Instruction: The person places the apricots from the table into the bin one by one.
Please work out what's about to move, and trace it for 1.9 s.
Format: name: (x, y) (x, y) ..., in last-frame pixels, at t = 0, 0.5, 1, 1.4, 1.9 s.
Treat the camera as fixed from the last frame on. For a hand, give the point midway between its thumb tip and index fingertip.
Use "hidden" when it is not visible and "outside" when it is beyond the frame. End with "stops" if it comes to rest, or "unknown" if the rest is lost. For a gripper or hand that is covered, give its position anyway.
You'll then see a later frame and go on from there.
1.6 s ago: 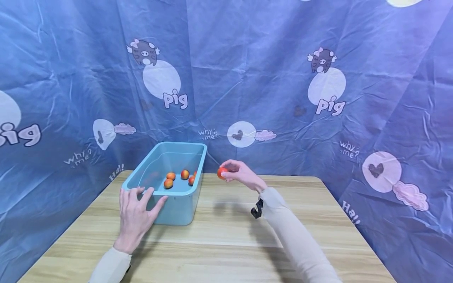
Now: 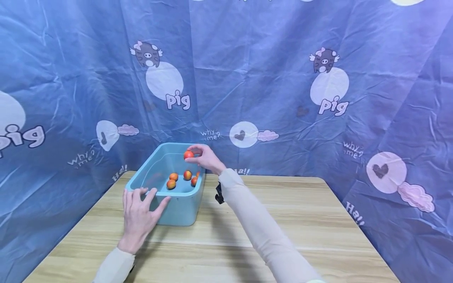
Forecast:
small orange-red apricot: (189, 156) (187, 158) (187, 159) (186, 186) (186, 186)

